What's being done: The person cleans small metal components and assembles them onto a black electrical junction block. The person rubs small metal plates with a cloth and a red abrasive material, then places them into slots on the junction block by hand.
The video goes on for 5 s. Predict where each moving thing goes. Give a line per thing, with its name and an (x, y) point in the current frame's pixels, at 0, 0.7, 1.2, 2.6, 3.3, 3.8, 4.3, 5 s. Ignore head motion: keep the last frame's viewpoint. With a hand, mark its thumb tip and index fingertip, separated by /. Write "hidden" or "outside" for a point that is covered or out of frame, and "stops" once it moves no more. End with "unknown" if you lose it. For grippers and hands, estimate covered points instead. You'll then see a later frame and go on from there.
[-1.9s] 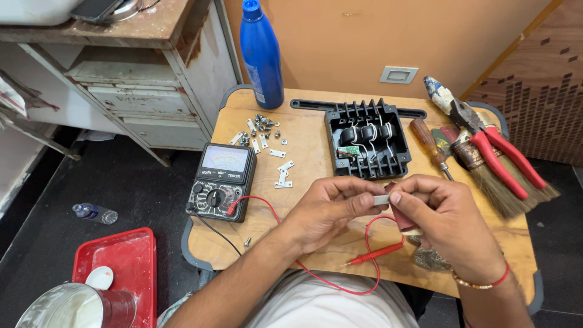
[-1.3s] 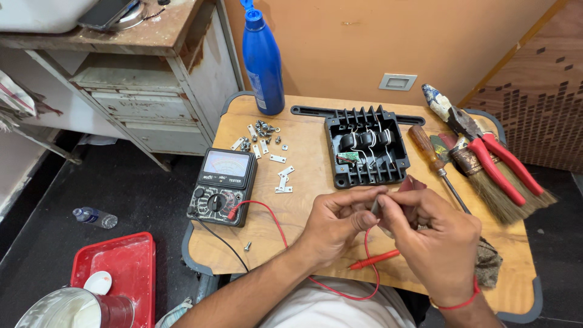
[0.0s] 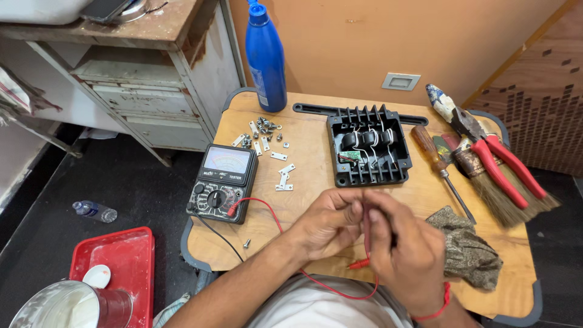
small metal plate with holes: (361, 208) (364, 211) (357, 202) (372, 205) (378, 202) (368, 196) stops
red sandpaper piece: (367, 224) (367, 214) (361, 232) (382, 199) (395, 185) (376, 192) (369, 204) (378, 203)
left hand: (355, 204)/(381, 203) (362, 208)/(382, 203) (351, 201)/(375, 196) (360, 203)/(386, 196) (369, 196)/(379, 202) (360, 189)/(370, 197) (362, 196)/(372, 197) (363, 200)/(374, 193)
right hand: (374, 206)/(373, 187) (372, 204)/(370, 187) (371, 211)/(371, 193) (394, 184)/(397, 170) (406, 173)/(410, 160) (385, 183)/(388, 171) (382, 192)/(387, 181) (389, 197)/(400, 187)

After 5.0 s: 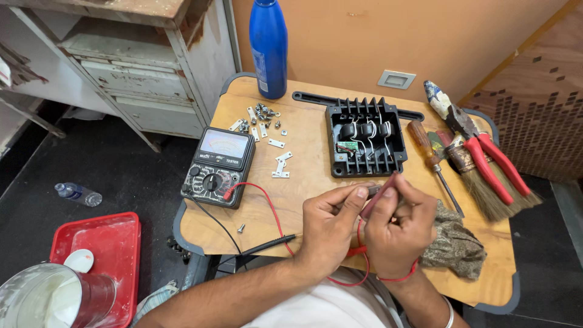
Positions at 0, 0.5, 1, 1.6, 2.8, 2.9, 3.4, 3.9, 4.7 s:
red sandpaper piece: (378, 196) (376, 195) (373, 203) (367, 218) (369, 218) (380, 195) (368, 217) (385, 196) (371, 213)
left hand: (364, 192)/(374, 186) (366, 193)/(377, 186) (357, 193)/(377, 185) (358, 195)/(370, 193) (362, 194)/(373, 190) (373, 201)/(378, 203) (363, 191)/(374, 191) (372, 202)/(380, 197) (361, 190)/(370, 195)
right hand: (389, 190)/(400, 182) (384, 190)/(398, 182) (386, 189)/(394, 178) (373, 197)/(377, 185) (382, 194)/(384, 182) (383, 190)/(387, 178) (381, 197)/(386, 190) (393, 182)/(397, 173) (378, 198)/(388, 188)

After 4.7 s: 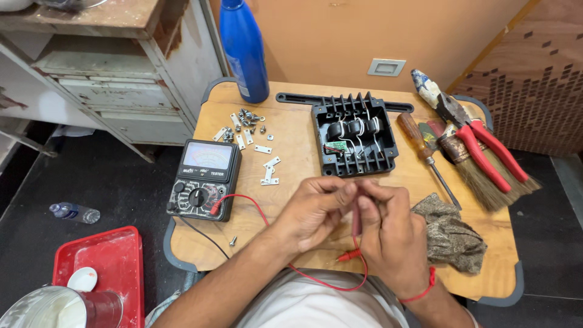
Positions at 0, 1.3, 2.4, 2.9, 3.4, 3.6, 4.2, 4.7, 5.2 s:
red sandpaper piece: (356, 212) (359, 194) (374, 189) (353, 210) (370, 188) (357, 197) (354, 205) (379, 180) (351, 210)
left hand: (347, 187)/(357, 191) (339, 197)/(350, 195) (347, 197)/(352, 191) (338, 188)/(346, 184) (337, 193)/(348, 187) (343, 192)/(353, 186) (341, 189)/(351, 188) (348, 196)/(355, 193) (335, 189)/(348, 184)
right hand: (363, 196)/(372, 185) (364, 204)/(371, 170) (376, 194)/(384, 167) (361, 205)/(367, 179) (373, 193)/(384, 164) (359, 204)/(370, 172) (362, 206)/(368, 176) (379, 188)/(388, 161) (359, 205)/(360, 176)

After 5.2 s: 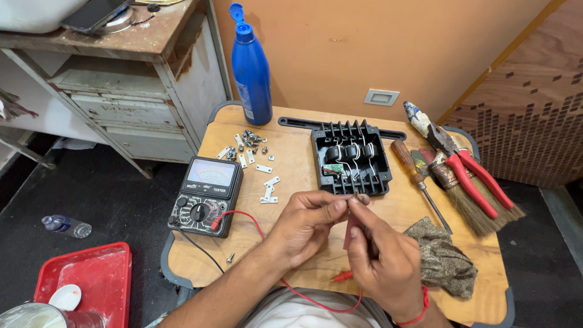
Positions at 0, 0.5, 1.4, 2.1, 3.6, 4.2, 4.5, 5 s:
small metal plate with holes: (347, 201) (358, 214) (347, 198) (349, 210) (352, 209) (361, 222) (364, 220) (354, 205)
red sandpaper piece: (352, 227) (369, 203) (358, 209) (357, 211) (361, 210) (371, 201) (382, 199) (362, 218)
left hand: (337, 208)/(348, 203) (347, 218)/(357, 213) (333, 202)/(341, 201) (341, 210)/(348, 210) (343, 211)/(349, 208) (352, 223)/(359, 219) (350, 225)/(355, 222) (342, 209)/(348, 204)
right hand: (359, 223)/(360, 196) (373, 210)/(378, 187) (365, 213)/(372, 185) (359, 217)/(364, 187) (369, 215)/(372, 188) (372, 212)/(382, 185) (382, 205)/(391, 181) (366, 216)/(370, 190)

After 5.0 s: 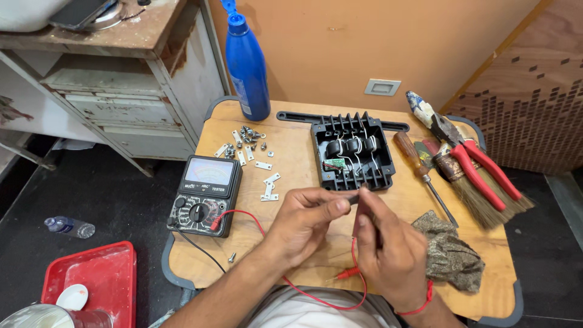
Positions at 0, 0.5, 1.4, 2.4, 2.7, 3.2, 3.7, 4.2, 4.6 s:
small metal plate with holes: (353, 200) (361, 214) (352, 201) (353, 206) (354, 206) (351, 200) (354, 199) (367, 207) (378, 214)
red sandpaper piece: (360, 217) (368, 201) (348, 218) (356, 202) (357, 207) (418, 192) (410, 190) stops
gray-brown cloth rag: (450, 253) (450, 253) (450, 253) (450, 253) (450, 253) (450, 253) (426, 249) (404, 233) (432, 191)
left hand: (340, 205)/(346, 200) (353, 217)/(361, 212) (342, 205)/(348, 200) (339, 207)/(344, 206) (340, 208)/(345, 205) (332, 199)/(341, 203) (333, 199)/(338, 205) (371, 214)/(378, 209) (364, 221)/(372, 201)
right hand: (365, 211)/(369, 185) (373, 207)/(378, 178) (361, 215)/(364, 189) (374, 207)/(378, 181) (371, 208)/(377, 181) (420, 197)/(428, 166) (429, 258)/(432, 233) (398, 206)/(397, 199) (452, 160)/(439, 157)

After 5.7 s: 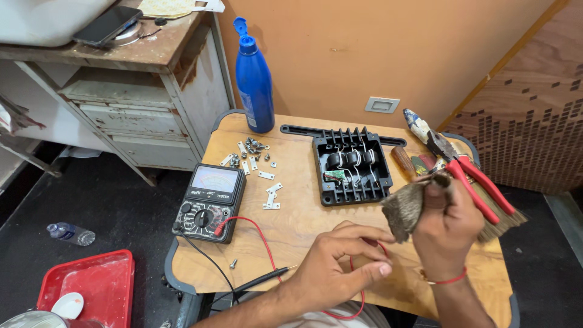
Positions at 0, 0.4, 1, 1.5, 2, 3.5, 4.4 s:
gray-brown cloth rag: (412, 203) (377, 226) (375, 219) (381, 225) (377, 225) (366, 236) (390, 207)
left hand: (384, 271)/(385, 259) (365, 222)/(368, 206) (365, 225)/(364, 212) (374, 236)/(369, 217) (365, 230)/(366, 201) (359, 228)/(351, 227) (364, 228)/(361, 233)
right hand: (431, 179)/(423, 181) (381, 219)/(372, 184) (382, 212)/(371, 201) (399, 199)/(375, 205) (384, 216)/(370, 198) (368, 215)/(369, 201) (424, 201)/(407, 182)

